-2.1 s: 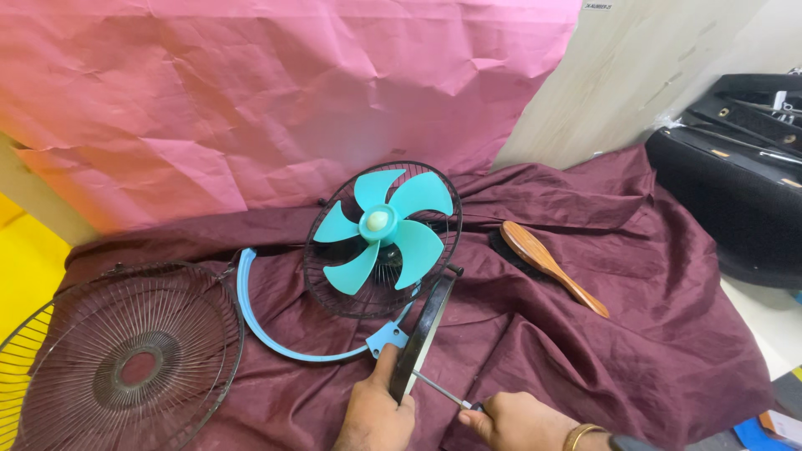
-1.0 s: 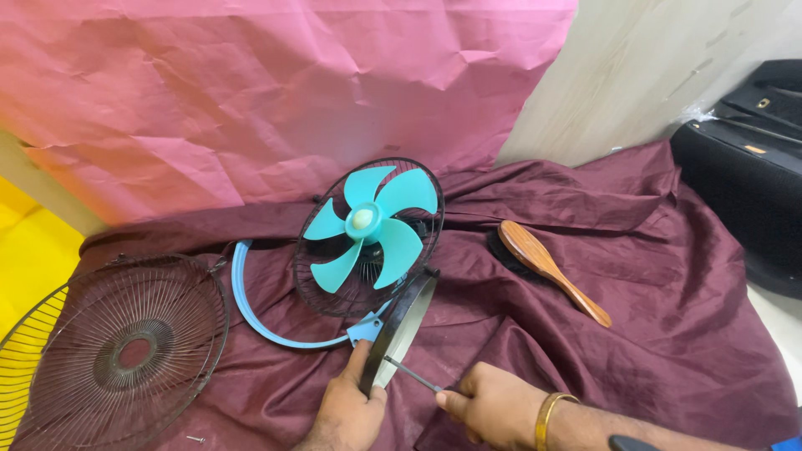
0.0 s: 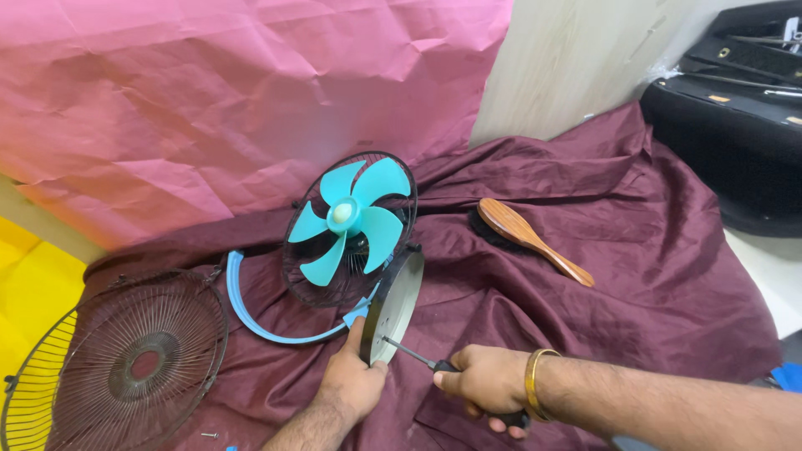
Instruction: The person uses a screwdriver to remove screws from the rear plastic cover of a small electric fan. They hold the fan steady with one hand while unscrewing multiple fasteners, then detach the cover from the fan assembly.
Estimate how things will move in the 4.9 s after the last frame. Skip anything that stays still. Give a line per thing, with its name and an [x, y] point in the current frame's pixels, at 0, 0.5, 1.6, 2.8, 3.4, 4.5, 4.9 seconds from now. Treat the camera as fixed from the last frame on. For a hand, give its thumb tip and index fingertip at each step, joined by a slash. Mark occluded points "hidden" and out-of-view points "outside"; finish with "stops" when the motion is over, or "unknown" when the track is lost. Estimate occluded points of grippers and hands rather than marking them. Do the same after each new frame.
black-handled screwdriver: [449, 370] [446, 370] [458, 364] [437, 348] [450, 353] [435, 350] [454, 358]
round fan cover with curved blue bracket: [395, 307] [391, 297] [400, 289] stops
left hand: [380, 363]/[358, 313] [377, 356]/[360, 309] [376, 335]/[364, 293] [374, 339]/[357, 293] [377, 336]/[368, 289] stops
right hand: [438, 379]/[452, 396] [441, 400]/[464, 384] [455, 362]/[446, 378] [436, 354]/[461, 365] [452, 355]/[459, 378] [438, 363]/[462, 369] [449, 355]/[448, 378]

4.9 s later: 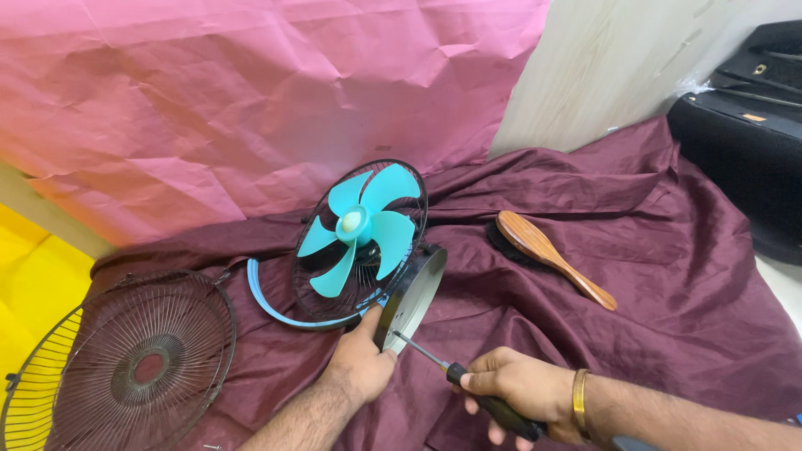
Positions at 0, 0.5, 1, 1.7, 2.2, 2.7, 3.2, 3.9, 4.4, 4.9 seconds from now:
black-handled screwdriver: [469, 382] [453, 371] [450, 374] [478, 375] [462, 371] [470, 372] [489, 378] [476, 376] [472, 371] [485, 383]
round fan cover with curved blue bracket: [414, 299] [411, 301] [413, 306] [418, 302] [416, 302] [421, 303] [428, 315] [430, 308] [429, 317] [436, 307]
left hand: [388, 353]/[376, 302] [394, 356]/[377, 303] [390, 358]/[378, 305] [403, 352]/[389, 306] [392, 355]/[390, 305] [395, 356]/[394, 304] [398, 362]/[401, 316] [401, 360]/[406, 311] [416, 383]/[415, 318] [408, 360]/[413, 317]
right hand: [463, 378]/[461, 402] [446, 377]/[464, 399] [449, 381]/[463, 398] [476, 367]/[474, 389] [456, 377]/[466, 399] [456, 370]/[478, 400] [487, 371]/[480, 390] [458, 391]/[471, 391] [461, 380]/[488, 385] [479, 390]/[482, 402]

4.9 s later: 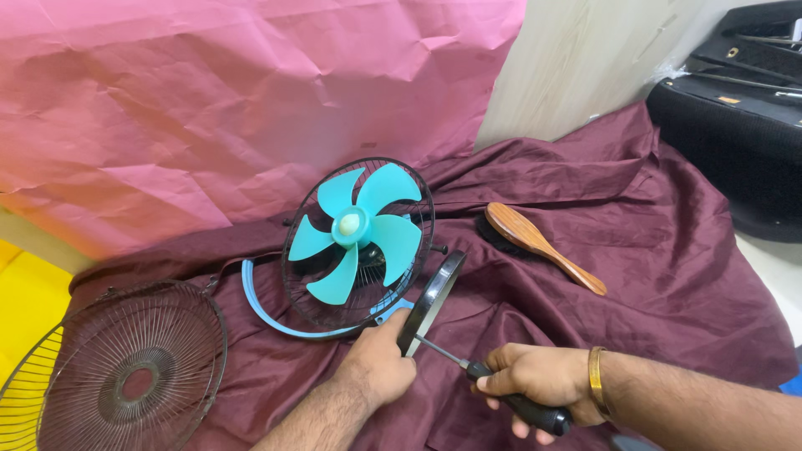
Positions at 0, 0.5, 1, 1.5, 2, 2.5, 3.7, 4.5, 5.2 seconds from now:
black-handled screwdriver: [486, 377] [473, 370] [483, 367] [484, 364] [463, 365] [469, 354] [482, 375] [511, 334] [586, 272]
round fan cover with curved blue bracket: [432, 303] [428, 303] [429, 301] [421, 304] [422, 305] [419, 300] [425, 295] [404, 262] [379, 235]
left hand: [407, 359]/[409, 315] [403, 362]/[399, 301] [396, 359]/[406, 304] [391, 355]/[395, 305] [390, 361]/[399, 300] [386, 355]/[395, 294] [393, 338]/[396, 297] [398, 326]/[398, 291] [359, 294]/[375, 271]
right hand: [481, 385]/[484, 397] [483, 398]/[494, 384] [489, 390]/[489, 382] [487, 362]/[494, 385] [479, 389]/[478, 373] [482, 375]/[465, 347] [487, 376]/[491, 393] [524, 364]/[536, 343] [547, 323]/[587, 321]

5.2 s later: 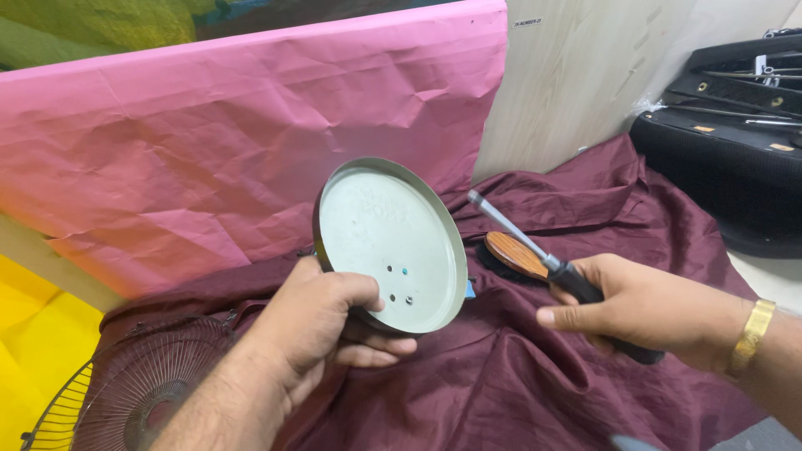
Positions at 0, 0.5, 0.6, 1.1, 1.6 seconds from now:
black-handled screwdriver: [566, 276] [496, 228] [495, 223] [505, 229] [507, 292]
round fan cover with curved blue bracket: [391, 247] [386, 249] [383, 250] [396, 248] [414, 297]
left hand: [377, 291]/[388, 279] [329, 293]/[356, 242] [329, 291]/[342, 245] [396, 307]/[388, 307] [409, 365]/[402, 332]
right hand: [538, 321]/[573, 319] [454, 252]/[442, 238] [451, 258]/[429, 238] [456, 251]/[452, 238] [471, 282]/[449, 296]

